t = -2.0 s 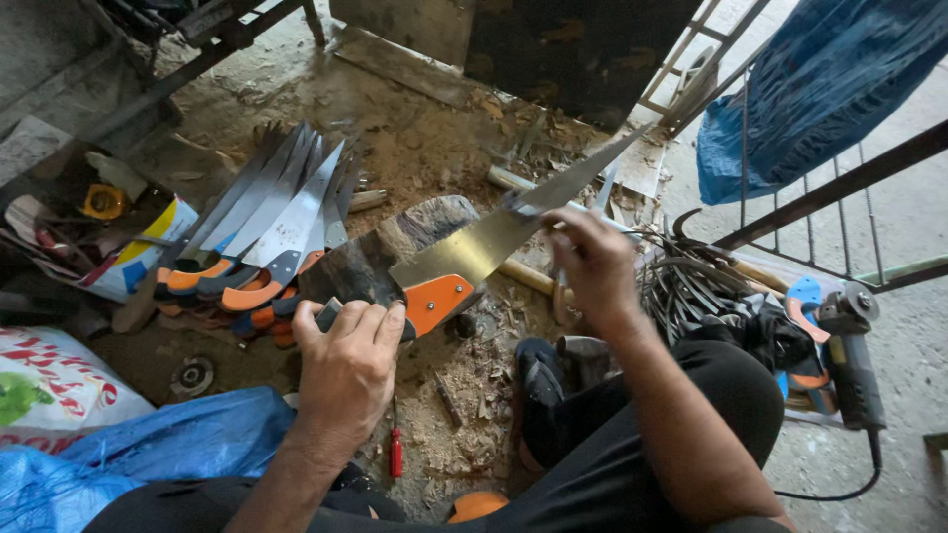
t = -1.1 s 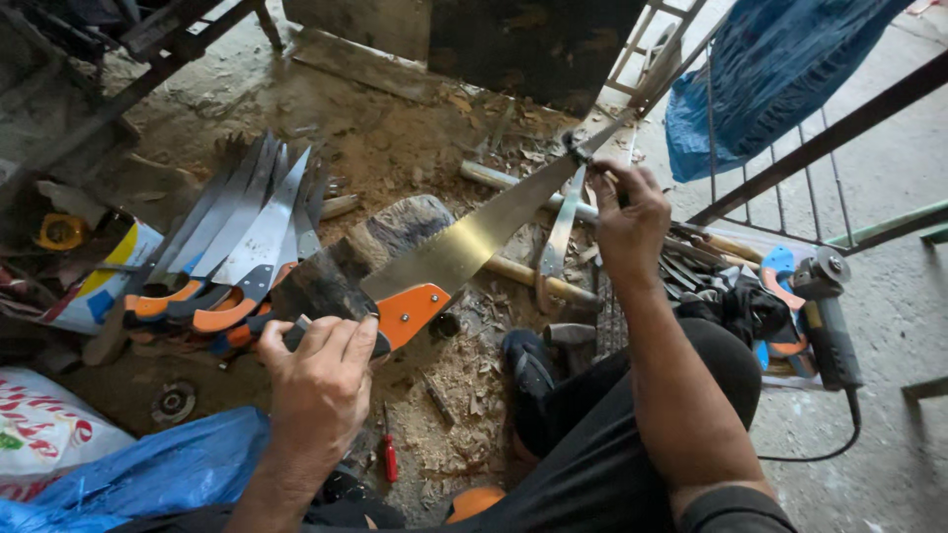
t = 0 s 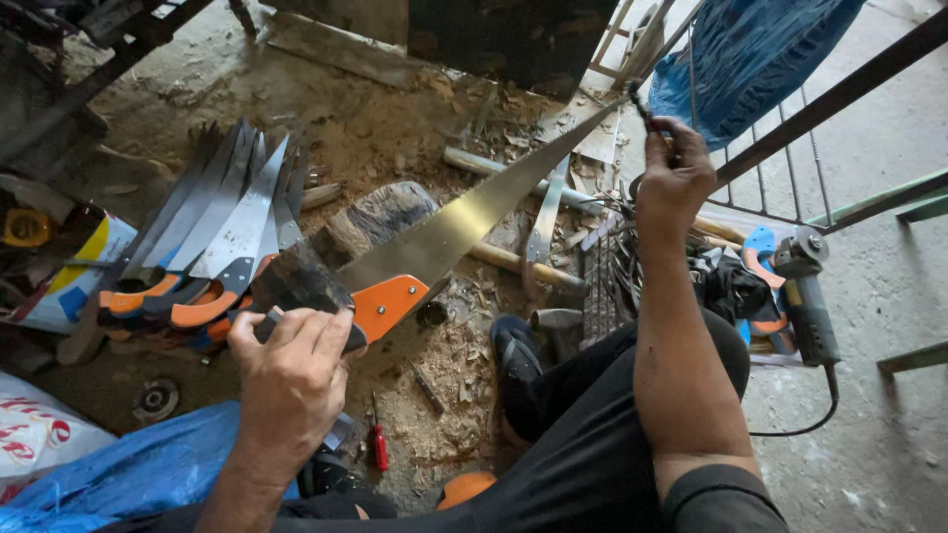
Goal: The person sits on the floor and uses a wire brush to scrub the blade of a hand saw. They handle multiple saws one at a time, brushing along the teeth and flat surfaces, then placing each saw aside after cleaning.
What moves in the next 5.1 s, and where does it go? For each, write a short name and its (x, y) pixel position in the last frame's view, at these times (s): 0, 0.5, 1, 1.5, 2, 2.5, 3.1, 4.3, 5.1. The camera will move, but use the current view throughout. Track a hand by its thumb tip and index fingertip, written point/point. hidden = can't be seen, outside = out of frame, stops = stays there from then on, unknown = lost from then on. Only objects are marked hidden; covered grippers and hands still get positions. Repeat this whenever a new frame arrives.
hand saw with orange and black handle: (432, 241) (422, 244) (420, 240) (406, 235) (405, 238) (396, 237) (383, 240) (394, 233) (398, 238)
small wire brush: (650, 121) (565, 169) (590, 134) (524, 174) (517, 175) (452, 249) (466, 223) (472, 215) (536, 163)
left hand: (343, 360)/(349, 311) (341, 354)/(345, 308) (337, 353)/(338, 311) (331, 352)/(331, 308) (329, 340)/(334, 304) (332, 345)/(328, 303) (329, 348)/(320, 307) (320, 346)/(317, 302) (323, 324)/(327, 295)
right hand: (650, 135)/(655, 120) (567, 184)/(565, 173) (591, 147)/(590, 136) (531, 186)/(526, 172) (518, 186)/(512, 171) (477, 238)/(463, 235) (482, 230)/(471, 223) (490, 226)/(480, 214) (548, 175)/(548, 166)

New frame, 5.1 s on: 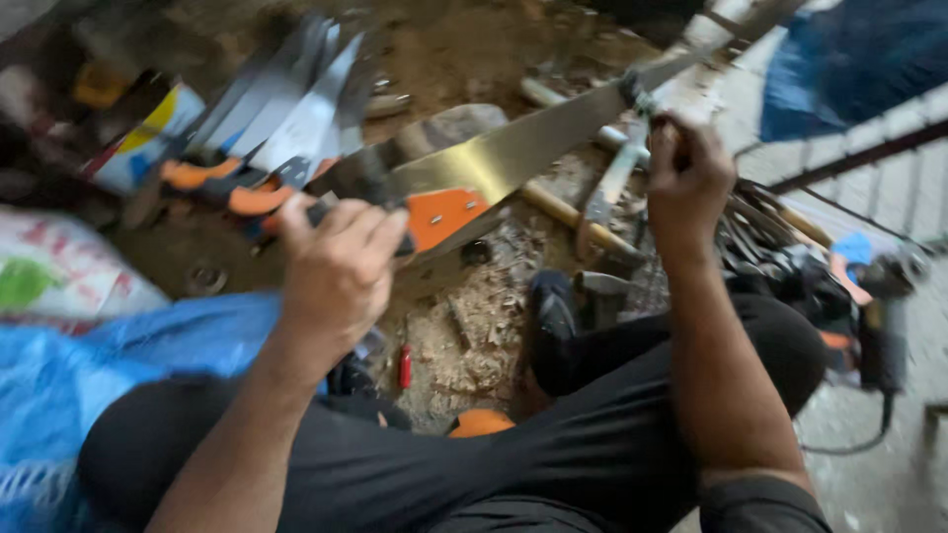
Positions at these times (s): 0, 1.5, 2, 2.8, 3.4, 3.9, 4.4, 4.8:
hand saw with orange and black handle: (486, 166) (460, 183) (482, 179) (485, 167) (465, 150) (512, 174) (460, 138) (461, 143)
small wire brush: (652, 113) (491, 181) (656, 107) (691, 90) (506, 191) (718, 81) (536, 173) (486, 196)
left hand: (389, 241)/(400, 212) (392, 251)/(402, 222) (388, 259)/(399, 223) (384, 267)/(397, 217) (404, 257)/(387, 213) (412, 262)/(400, 243) (365, 207)/(387, 222) (361, 213)/(388, 222)
right hand: (662, 130)/(666, 119) (506, 195)/(494, 180) (658, 119)/(665, 104) (703, 106)/(703, 89) (513, 205)/(511, 181) (721, 97)/(721, 79) (550, 172)/(537, 172) (506, 211)/(491, 199)

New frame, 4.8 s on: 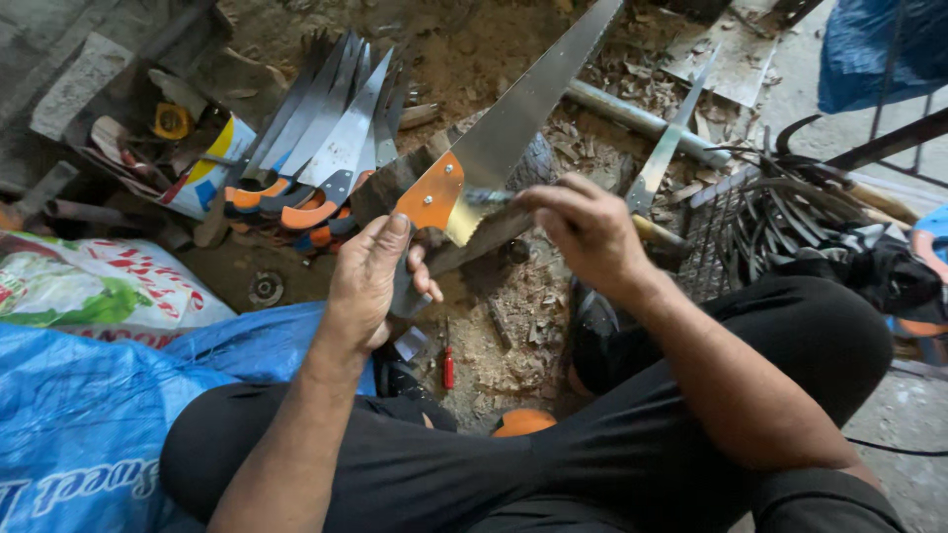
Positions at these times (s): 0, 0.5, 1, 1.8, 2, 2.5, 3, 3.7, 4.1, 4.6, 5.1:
hand saw with orange and black handle: (486, 148) (512, 170) (521, 174) (322, 74) (232, 58) (306, 117) (321, 129) (310, 138) stops
small wire brush: (518, 198) (705, 80) (703, 91) (651, 40) (595, 99) (546, 137) (539, 151) (802, 87) (804, 118) (747, 137) (676, 138)
hand saw with gray handle: (658, 160) (658, 160) (658, 160) (658, 160) (658, 160) (658, 160) (658, 160) (658, 160) (658, 160) (678, 102) (727, 94)
left hand: (397, 221)/(424, 228) (404, 226)/(425, 239) (413, 232)/(425, 250) (257, 157)/(298, 193) (215, 138)/(248, 156) (298, 175)/(284, 165) (307, 182)/(292, 170) (458, 147)/(454, 116) (625, 238)/(597, 227) (619, 222)/(603, 218) (613, 194)/(620, 208)
right hand: (539, 212)/(523, 200) (710, 98)/(708, 74) (711, 104)/(709, 79) (680, 86)/(669, 59) (618, 116)/(609, 89) (566, 151)/(555, 137) (566, 164)/(550, 146) (810, 129)/(797, 112) (802, 144)/(809, 123) (754, 160)/(770, 131) (695, 168)/(695, 140)

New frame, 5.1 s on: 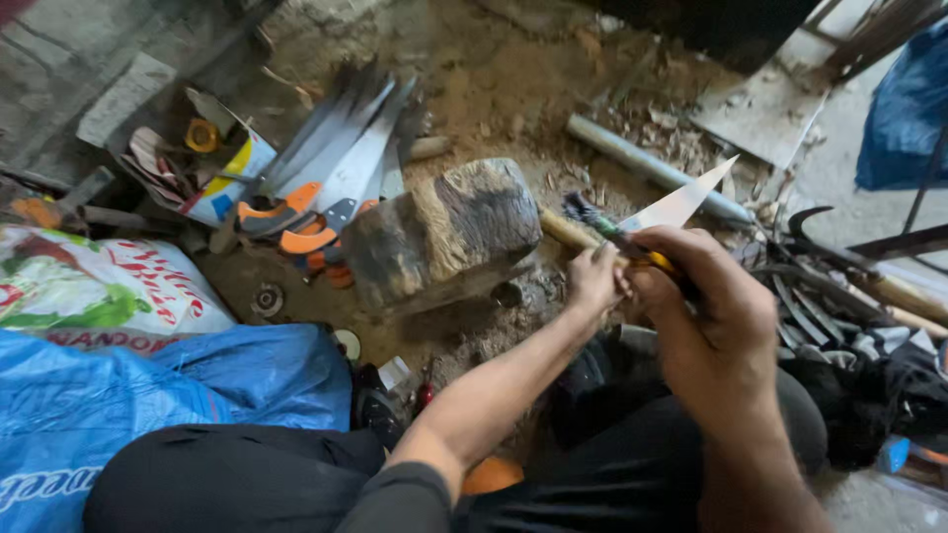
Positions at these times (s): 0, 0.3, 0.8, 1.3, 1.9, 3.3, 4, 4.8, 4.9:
small wire brush: (622, 240) (596, 229) (581, 262) (548, 286) (532, 281) (503, 243) (499, 195) (492, 210) (445, 257)
hand saw with gray handle: (664, 212) (523, 214) (264, 268) (232, 274) (250, 246) (133, 320) (146, 344) (148, 356) (167, 331)
left hand: (614, 242)/(621, 258) (487, 240)/(509, 254) (295, 263)/(333, 282) (213, 288)/(268, 299) (223, 280)/(276, 288) (295, 286)/(333, 299) (312, 299)/(352, 313) (317, 300)/(353, 316) (306, 292)/(343, 309)
right hand: (642, 277)/(643, 245) (605, 266)/(610, 235) (558, 241)/(542, 226) (555, 290)/(562, 282) (535, 281)/(538, 282) (503, 257)/(491, 236) (514, 210)/(503, 219) (510, 216)/(486, 210) (487, 258)/(466, 253)

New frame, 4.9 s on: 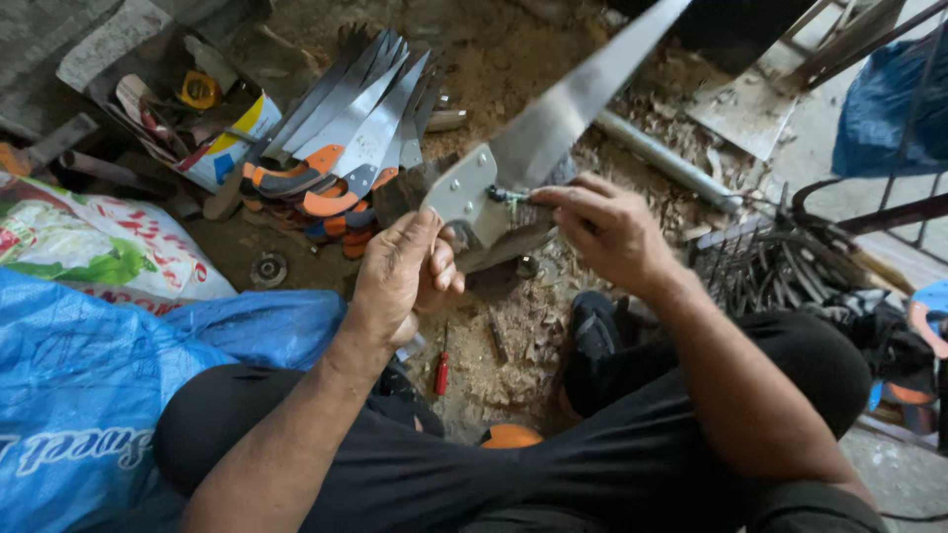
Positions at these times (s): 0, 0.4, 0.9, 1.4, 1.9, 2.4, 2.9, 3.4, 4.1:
small wire brush: (530, 198) (562, 173) (603, 146) (560, 185) (543, 204) (627, 110) (500, 233) (490, 240) (530, 217)
hand saw with gray handle: (530, 145) (508, 136) (537, 137) (543, 138) (543, 148) (542, 153) (519, 141) (496, 134) (503, 135)
left hand: (422, 213)/(445, 236) (413, 211)/(442, 229) (421, 215)/(449, 237) (421, 218)/(449, 240) (425, 223)/(449, 244) (429, 228)/(451, 249) (419, 221)/(443, 240) (401, 215)/(433, 233) (404, 217)/(434, 237)
right hand: (571, 200)/(551, 195) (567, 189)/(555, 177) (584, 173)/(594, 151) (585, 190)/(575, 180) (572, 204)/(560, 204) (640, 128)/(629, 112) (524, 249)/(510, 231) (523, 254)/(510, 245) (554, 217)/(539, 213)

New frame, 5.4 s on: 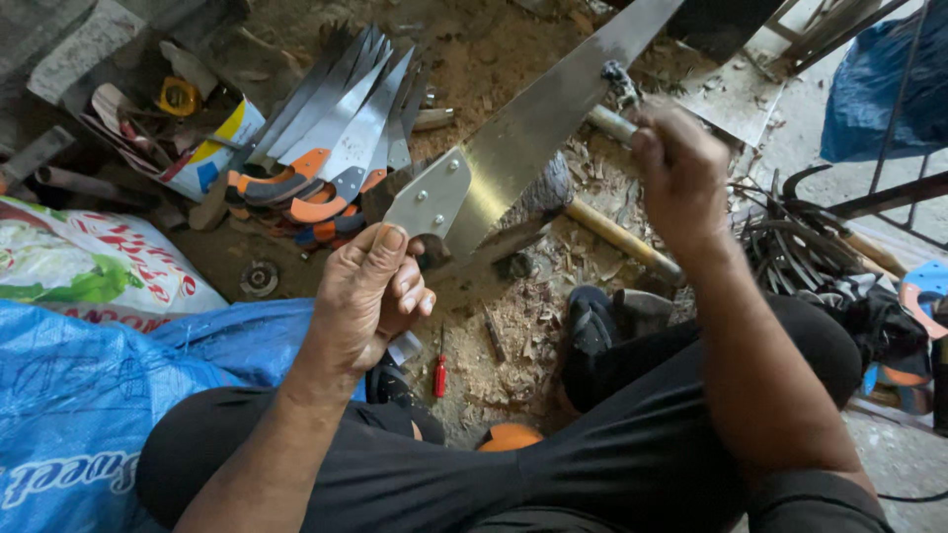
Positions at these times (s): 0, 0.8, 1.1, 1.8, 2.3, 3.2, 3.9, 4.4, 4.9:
small wire brush: (634, 101) (633, 120) (616, 113) (730, 52) (851, 53) (753, 52) (859, 32) (553, 162) (546, 178)
hand saw with gray handle: (507, 151) (525, 152) (525, 160) (530, 165) (526, 183) (512, 166) (510, 182) (518, 165) (506, 155)
left hand: (391, 232)/(417, 249) (396, 235)/(418, 253) (403, 240)/(419, 256) (397, 247)/(413, 259) (387, 247)/(408, 264) (379, 240)/(397, 259) (359, 239)/(394, 266) (378, 232)/(414, 256) (377, 221)/(413, 246)
right hand: (650, 114)/(635, 108) (662, 112)/(643, 99) (670, 105)/(660, 99) (749, 72)/(749, 53) (835, 54)/(849, 30) (758, 73)/(757, 68) (851, 54)/(849, 37) (584, 167)/(571, 158) (566, 196)/(554, 179)

